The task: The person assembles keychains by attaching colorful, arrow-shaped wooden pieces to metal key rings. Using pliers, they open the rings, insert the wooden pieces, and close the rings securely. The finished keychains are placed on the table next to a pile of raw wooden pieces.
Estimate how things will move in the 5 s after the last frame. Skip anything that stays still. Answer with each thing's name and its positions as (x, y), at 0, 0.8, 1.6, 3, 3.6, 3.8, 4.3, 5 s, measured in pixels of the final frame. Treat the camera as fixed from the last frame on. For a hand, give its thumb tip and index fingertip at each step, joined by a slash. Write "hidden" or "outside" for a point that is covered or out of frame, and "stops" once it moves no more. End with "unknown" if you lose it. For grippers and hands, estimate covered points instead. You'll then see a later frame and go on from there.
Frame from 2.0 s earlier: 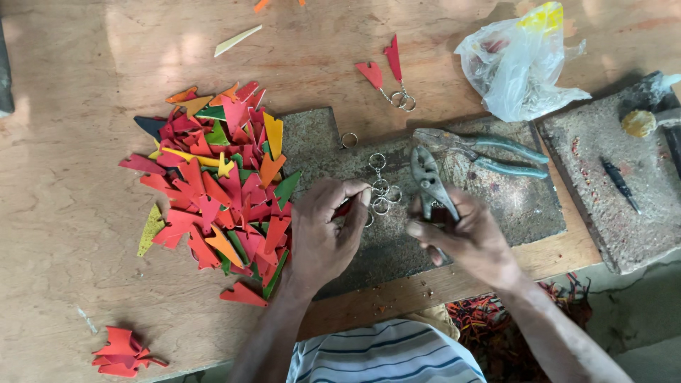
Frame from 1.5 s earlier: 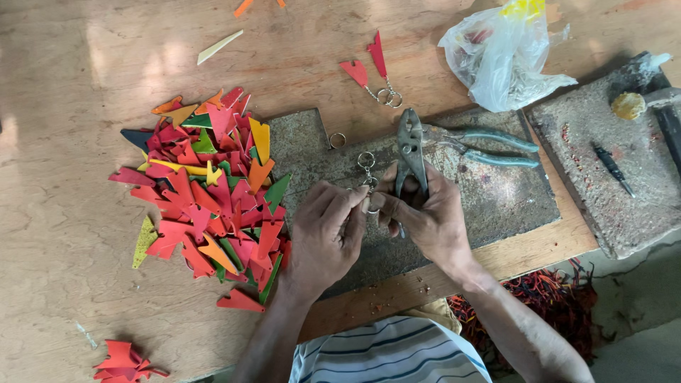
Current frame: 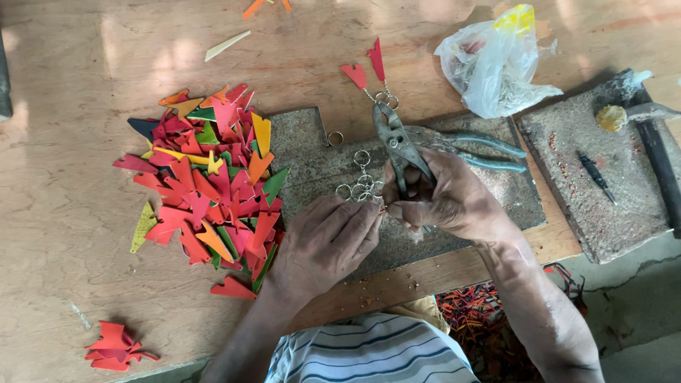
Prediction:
gray metal slip-joint pliers: (400, 151) (406, 191) (401, 207) (409, 211) (442, 164) (437, 168) (420, 177) (395, 202)
orange-red arrow piece with key ring: (381, 211) (371, 204) hidden (389, 232) (369, 208) (375, 207) hidden hidden
left hand: (376, 222)/(373, 201) (365, 217)/(366, 203) (379, 233)/(378, 209) (389, 241)/(385, 218) (362, 237)/(365, 204) (362, 238)/(366, 204) (360, 217)/(361, 198) (340, 220)/(347, 197)
right hand: (394, 217)/(389, 183) (394, 200)/(387, 203) (372, 202)/(378, 171) (373, 201)/(385, 188) (406, 199)/(402, 199) (400, 211)/(395, 201) (387, 209)/(379, 201) (393, 220)/(391, 194)

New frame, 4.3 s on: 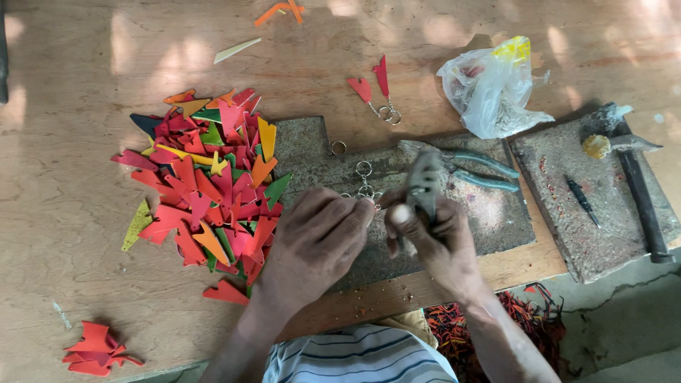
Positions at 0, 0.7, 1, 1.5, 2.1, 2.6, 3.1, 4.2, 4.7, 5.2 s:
gray metal slip-joint pliers: (424, 188) (398, 210) (398, 210) (396, 218) (393, 242) (391, 236) (390, 230) (390, 230) (390, 230) (394, 218)
orange-red arrow piece with key ring: hidden hidden hidden hidden (350, 206) (381, 221) (399, 129) (389, 84) stops
green arrow-shaped piece: (278, 188) (278, 188) (278, 188) (278, 188) (278, 188) (278, 188) (278, 188) (278, 188) (317, 188) (354, 187)
left hand: (368, 222)/(372, 203) (347, 224)/(357, 201) (347, 224)/(356, 202) (355, 235)/(360, 214) (347, 212)/(345, 195) (379, 233)/(381, 209) (367, 199)/(366, 170) (271, 175)/(268, 156) (305, 173)/(298, 157) (350, 186)/(346, 166)
right hand: (391, 216)/(384, 209) (398, 228)/(396, 202) (400, 226)/(400, 205) (389, 226)/(400, 219) (380, 253)/(388, 224) (372, 241)/(373, 207) (422, 128)/(411, 118) (331, 160)/(326, 150) (313, 172)/(303, 169) (392, 219)/(396, 182)

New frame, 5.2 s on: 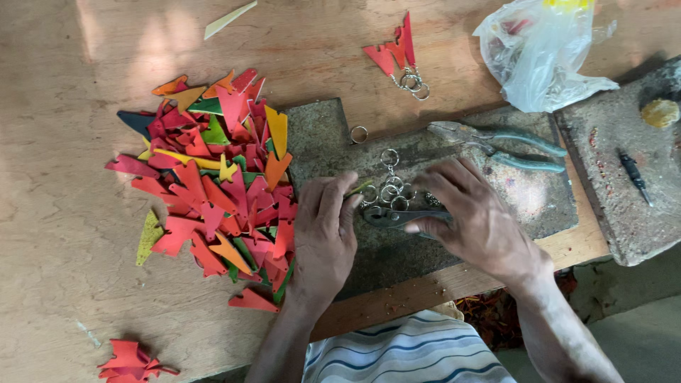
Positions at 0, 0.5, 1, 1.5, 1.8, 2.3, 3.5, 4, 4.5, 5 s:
gray metal slip-joint pliers: (404, 218) (406, 245) (409, 225) stops
green arrow-shaped piece: (359, 187) (393, 207) (401, 209) (376, 188) (360, 201) (362, 196) (375, 203) (379, 197) (365, 189) (360, 188)
left hand: (357, 198)/(352, 179) (392, 209)/(392, 198) (400, 212)/(402, 196) (386, 195)/(390, 178) (384, 193)/(388, 180) (384, 198)/(380, 185) (378, 204)/(378, 196) (382, 200)/(378, 195) (368, 195)/(365, 186) (363, 193)/(360, 186)
right hand: (405, 228)/(410, 189) (408, 248)/(413, 236) (474, 192)/(460, 184) (473, 164)/(469, 164) (439, 186)/(432, 186) (398, 188)/(398, 165) (400, 203)/(399, 196) (401, 189)/(398, 188) (408, 185)/(398, 178) (396, 161)/(400, 147)

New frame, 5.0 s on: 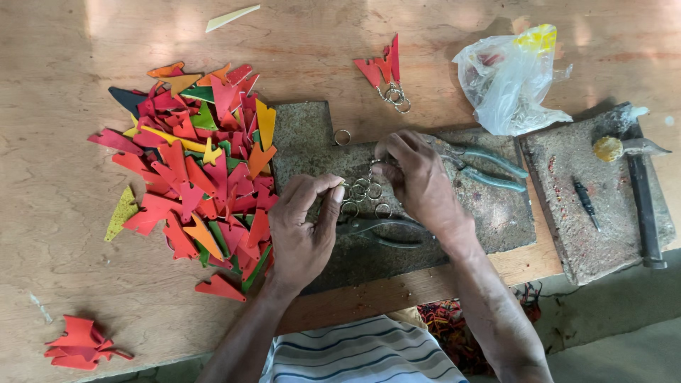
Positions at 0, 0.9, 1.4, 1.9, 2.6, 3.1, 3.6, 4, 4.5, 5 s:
green arrow-shaped piece: (338, 189) (330, 217) (333, 218) (334, 221) (338, 227) (332, 219) (326, 210) (325, 214) (340, 200) (338, 212)
metal key ring with short chain: (376, 164) (391, 175) (387, 178) (384, 180) (379, 180) (380, 180) (364, 183) (354, 183) stops
left hand: (340, 189)/(337, 182) (348, 196)/(346, 187) (351, 199)/(348, 188) (353, 199)/(349, 189) (354, 200)/(350, 193) (352, 203)/(350, 191) (350, 197)/(347, 187) (354, 198)/(350, 189) (355, 199)/(352, 187) (354, 204)/(352, 188)
right hand: (374, 166)/(378, 153) (385, 177)/(384, 168) (383, 184)/(390, 173) (374, 192)/(390, 173) (368, 192)/(383, 173) (368, 193)/(382, 175) (368, 189)/(365, 174) (356, 193)/(359, 184) (359, 193)/(369, 185) (368, 196)/(368, 184)

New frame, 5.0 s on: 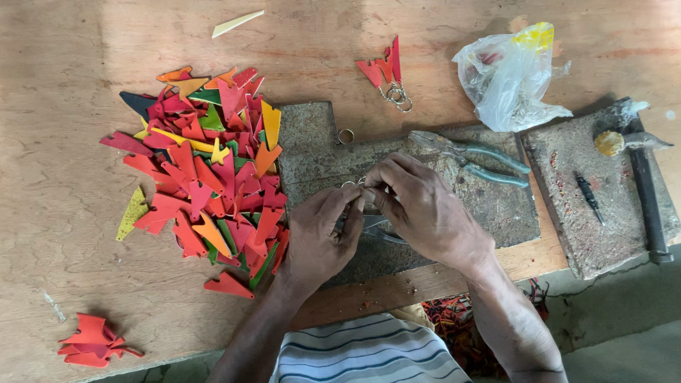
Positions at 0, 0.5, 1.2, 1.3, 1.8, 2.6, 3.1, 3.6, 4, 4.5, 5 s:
gray metal slip-joint pliers: (377, 226) (377, 226) (370, 232) (379, 237) (415, 239) (395, 206) (367, 198) (364, 198) (366, 198) (368, 195) (374, 191)
green arrow-shaped piece: (344, 213) (337, 210) (326, 206) (323, 205) (325, 202) (323, 198) (322, 206) (321, 210) (322, 212) (320, 215) (343, 187)
metal key ring with short chain: (363, 183) (360, 202) hidden hidden hidden (348, 194) (346, 194) hidden hidden hidden hidden
left hand: (359, 205)/(357, 189) (356, 202)/(354, 188) (341, 192)/(335, 182) (337, 191)/(332, 181) (337, 198)/(334, 182) (335, 190)/(333, 176) (340, 191)/(333, 180) (341, 196)/(332, 183) (344, 198)/(334, 185) (339, 193)/(337, 183) (341, 196)/(339, 179)
right hand: (372, 196)/(373, 185) (391, 253)/(378, 211) (400, 257)/(380, 215) (405, 254)/(383, 222) (421, 297)/(406, 243) (388, 217)/(382, 214) (370, 206)/(365, 178) (385, 204)/(371, 178) (383, 197)/(373, 180) (385, 194)/(377, 182) (405, 198)/(385, 174)

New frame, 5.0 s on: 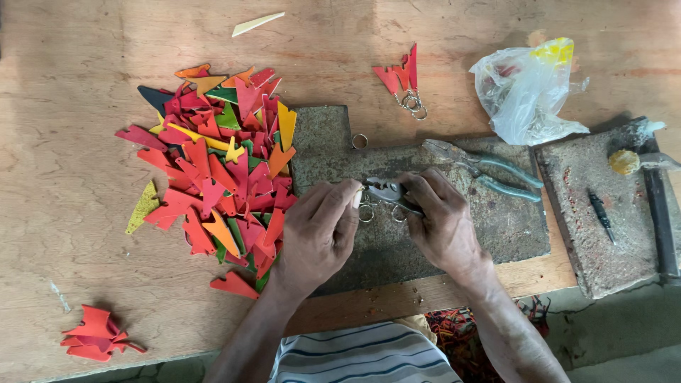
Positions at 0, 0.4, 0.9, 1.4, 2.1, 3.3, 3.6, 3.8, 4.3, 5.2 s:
gray metal slip-joint pliers: (394, 196) (395, 198) (397, 200) (405, 194) (408, 196) (447, 178) (442, 165) (442, 163) (423, 156) (413, 208)
green arrow-shaped piece: (360, 189) (354, 198) (348, 209) (341, 220) (342, 228) (379, 199) (382, 199) (380, 199) (385, 203) (398, 213)
left hand: (356, 198)/(356, 181) (353, 201)/(356, 179) (356, 201)/(355, 182) (366, 200)/(367, 187) (365, 208)/(368, 195) (368, 210)/(384, 182) (375, 212)/(386, 182) (376, 209)/(382, 182) (385, 226)/(392, 203) (387, 233)/(392, 206)
right hand: (419, 203)/(400, 179) (416, 207)/(398, 187) (411, 201)/(404, 196) (428, 201)/(413, 178) (429, 197)/(420, 175) (391, 208)/(409, 201) (391, 209)/(410, 194) (398, 211)/(412, 192) (410, 212)/(412, 198) (412, 195)/(402, 172)

